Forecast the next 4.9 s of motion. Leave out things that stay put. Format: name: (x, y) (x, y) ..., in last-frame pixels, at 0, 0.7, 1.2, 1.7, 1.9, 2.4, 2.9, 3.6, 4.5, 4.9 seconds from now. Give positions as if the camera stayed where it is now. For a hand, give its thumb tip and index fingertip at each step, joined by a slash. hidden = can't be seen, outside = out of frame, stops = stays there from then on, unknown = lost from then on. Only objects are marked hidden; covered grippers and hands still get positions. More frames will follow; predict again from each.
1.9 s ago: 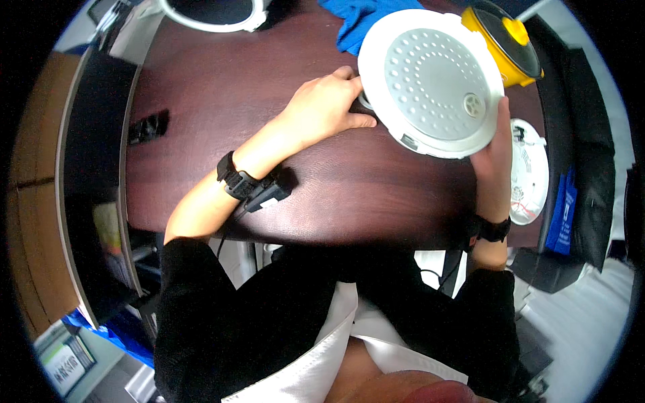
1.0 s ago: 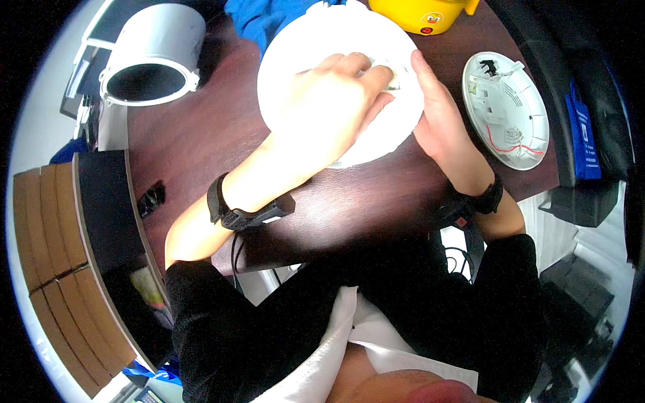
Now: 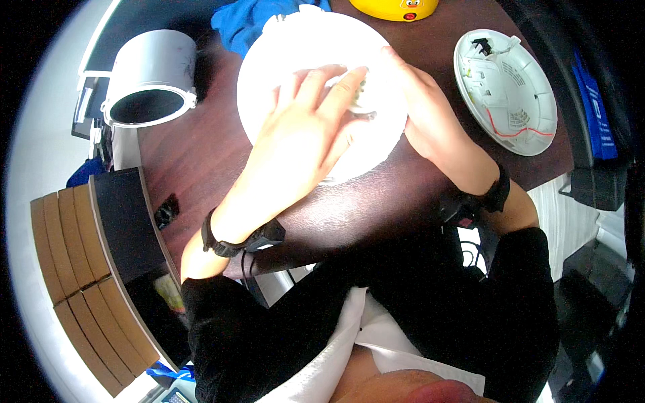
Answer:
white plastic rice cooker lid: (322, 95) (318, 117) (319, 118) (316, 118) (316, 120) (317, 124) (316, 123) (310, 134) (305, 135) (304, 134)
dimpled metal inner lid plate: (326, 97) (317, 119) (319, 122) (319, 121) (320, 123) (320, 126) (317, 127) (307, 139) (297, 141) (292, 140)
white silicone sealing ring: (359, 96) (345, 109) (352, 113) (344, 113) (344, 112) (349, 115) (347, 116) (339, 124) (345, 183) (322, 183)
left hand: (361, 128)/(360, 75) (352, 135)/(349, 97) (354, 133)/(348, 81) (350, 132)/(338, 78) (344, 133)/(339, 90) (349, 137)/(356, 97) (352, 133)/(363, 92) (341, 136)/(339, 88) (356, 196)/(346, 161) (338, 187)/(325, 164)
right hand: (390, 52)/(359, 62) (374, 68)/(347, 81) (373, 68)/(345, 81) (374, 68)/(344, 79) (370, 70)/(344, 84) (369, 72)/(343, 88) (364, 78)/(345, 88) (353, 97)/(336, 96) (358, 83)/(326, 92) (357, 84)/(326, 97)

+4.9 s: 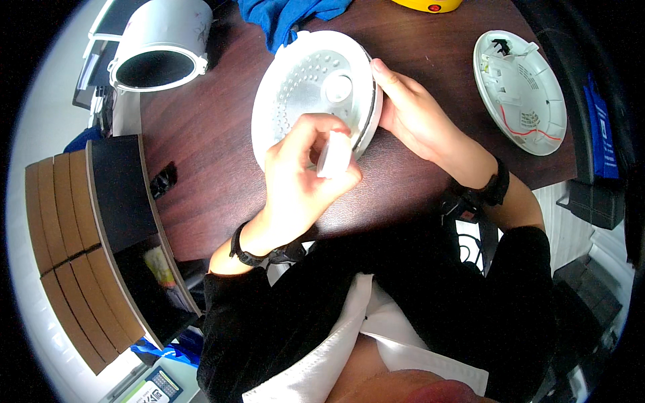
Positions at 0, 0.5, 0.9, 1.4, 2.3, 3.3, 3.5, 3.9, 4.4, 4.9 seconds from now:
white plastic rice cooker lid: (319, 105) (323, 110) (318, 111) (317, 108) (318, 109) (324, 112) (323, 113) (324, 112) (323, 119) (322, 122)
dimpled metal inner lid plate: (312, 103) (268, 91) (214, 112) (176, 136) (211, 154) stops
white silicone sealing ring: (335, 154) (225, 169) (146, 182) (121, 220) (164, 185) (353, 93) (352, 94) (349, 93) (350, 100) (347, 106)
left hand: (350, 160)/(340, 134) (253, 143)/(218, 135) (155, 160)/(146, 157) (127, 199)/(124, 201) (176, 172)/(170, 175) (370, 101)/(348, 72) (355, 108)/(350, 70) (345, 109)/(348, 68) (353, 126)/(356, 77) (357, 133)/(352, 74)
right hand: (379, 61)/(345, 72) (373, 65)/(345, 72) (377, 66)/(351, 71) (379, 62)/(354, 67) (381, 62)/(355, 67) (379, 66)/(354, 73) (376, 68)/(352, 74) (375, 68)/(352, 74) (374, 73)/(350, 78) (372, 78)/(348, 80)

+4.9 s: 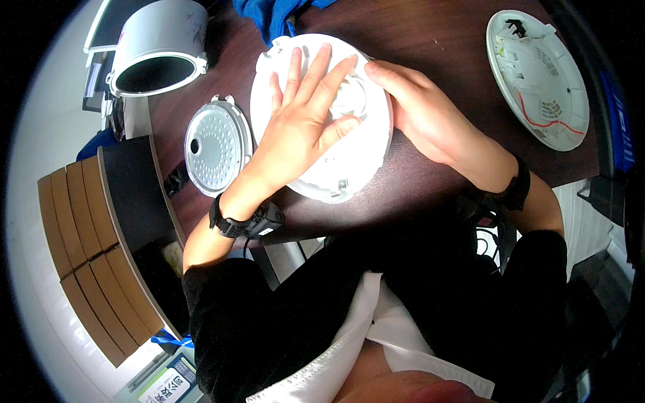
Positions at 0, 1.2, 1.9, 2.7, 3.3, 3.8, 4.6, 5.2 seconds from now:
white plastic rice cooker lid: (321, 118) (314, 125) stops
white silicone sealing ring: (349, 99) (339, 101) (339, 97) (336, 102) (338, 100) (335, 100) (341, 100) (351, 99)
left hand: (361, 127)/(352, 64) (348, 130)/(335, 73) (333, 122)/(331, 108) (323, 128)/(319, 115) (330, 128)/(336, 114) (328, 131)/(337, 127) (336, 124)/(340, 114) (342, 160)/(350, 115)
right hand: (372, 67)/(348, 71) (368, 65)/(343, 73) (369, 62)/(344, 70) (365, 67)/(341, 75) (366, 66)/(343, 72) (367, 67)/(343, 76) (374, 62)/(345, 71) (366, 95)/(357, 83)

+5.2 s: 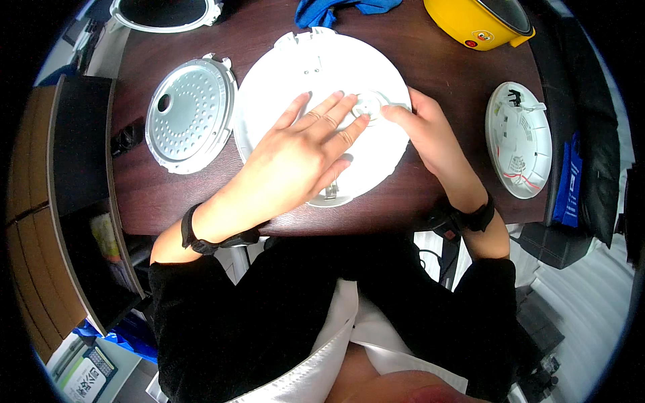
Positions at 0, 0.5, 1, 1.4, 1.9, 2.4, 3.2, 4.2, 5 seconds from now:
white plastic rice cooker lid: (322, 117) (318, 119) (315, 120) (313, 122) (313, 121) (311, 119) (299, 121) (295, 126) (292, 123)
white silicone sealing ring: (369, 107) (365, 109) (361, 109) (359, 110) (358, 112) (356, 111) (355, 111) (346, 111) (340, 102)
left hand: (340, 161)/(368, 121) (330, 164)/(363, 130) (332, 167)/(362, 133) unknown
right hand: (383, 108)/(372, 93) (387, 104)/(370, 92) (376, 97)/(363, 92) (375, 92)/(361, 91) (374, 92)/(360, 88) (372, 99)/(358, 91) (364, 128)/(350, 101) (365, 121)/(350, 98) (365, 102)/(361, 81)

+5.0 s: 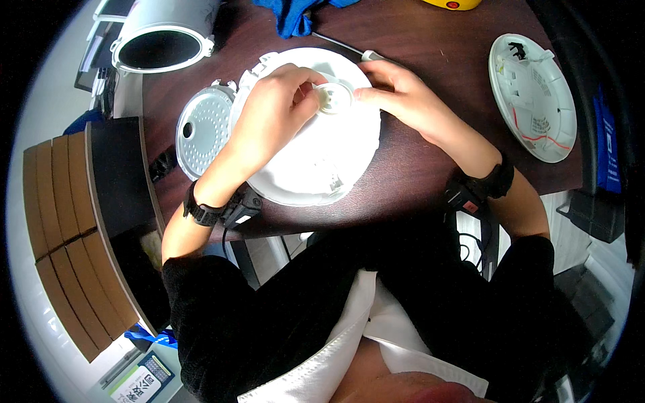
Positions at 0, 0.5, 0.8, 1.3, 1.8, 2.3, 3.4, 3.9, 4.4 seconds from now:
white plastic rice cooker lid: (305, 126) (288, 135) stops
white silicone sealing ring: (334, 98) (336, 102) (338, 110) (337, 111) (339, 105) (332, 101) (304, 97) (307, 84) (311, 113)
left hand: (314, 96)/(317, 82) (321, 95)/(325, 89) (323, 103)/(328, 98) (320, 104)/(328, 98) (326, 113)/(329, 93) (327, 106)/(316, 97) (264, 97)/(296, 104) (247, 87)/(288, 71) (291, 115)/(301, 92)
right hand: (356, 92)/(353, 73) (348, 95)/(361, 88) (355, 108)/(359, 118) (349, 113)/(351, 124) (349, 110)/(353, 108) (348, 99)/(354, 98) (341, 65)/(302, 75) (346, 69)/(309, 98) (328, 99)/(327, 110)

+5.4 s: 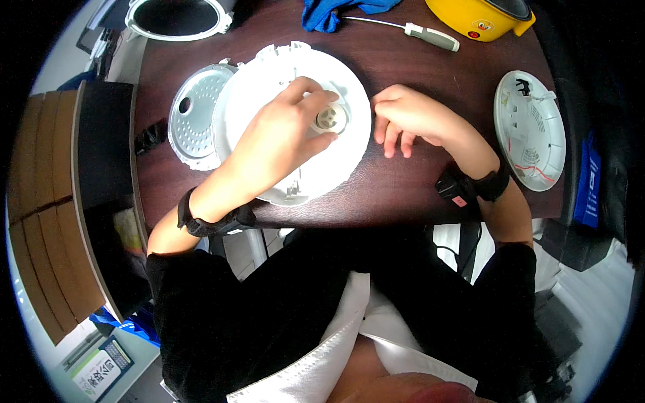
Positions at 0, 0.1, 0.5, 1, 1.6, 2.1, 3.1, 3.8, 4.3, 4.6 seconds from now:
white plastic rice cooker lid: (292, 125) (292, 125) (285, 125) (283, 126) (287, 125) (287, 126) (287, 123) (290, 114) (291, 111) (290, 107)
white silicone sealing ring: (329, 117) (325, 115) (317, 123) (313, 126) (319, 125) (316, 126) (320, 126) (323, 119) (323, 114) (324, 113)
left hand: (328, 134)/(333, 101) (325, 135)/(325, 99) (321, 140)/(314, 106) (316, 146)/(310, 109) (323, 147)/(323, 107) (319, 150)/(320, 117) (325, 145)/(325, 120) (326, 140)/(321, 97) (316, 135)/(303, 117) (318, 133)/(307, 109)
right hand: (376, 108)/(372, 122) (369, 116)/(364, 129) (355, 129)/(343, 128) (352, 136)/(331, 123) (333, 118)/(323, 116) (335, 116)/(326, 117) (340, 101)/(324, 116) (346, 98)/(326, 113) stops

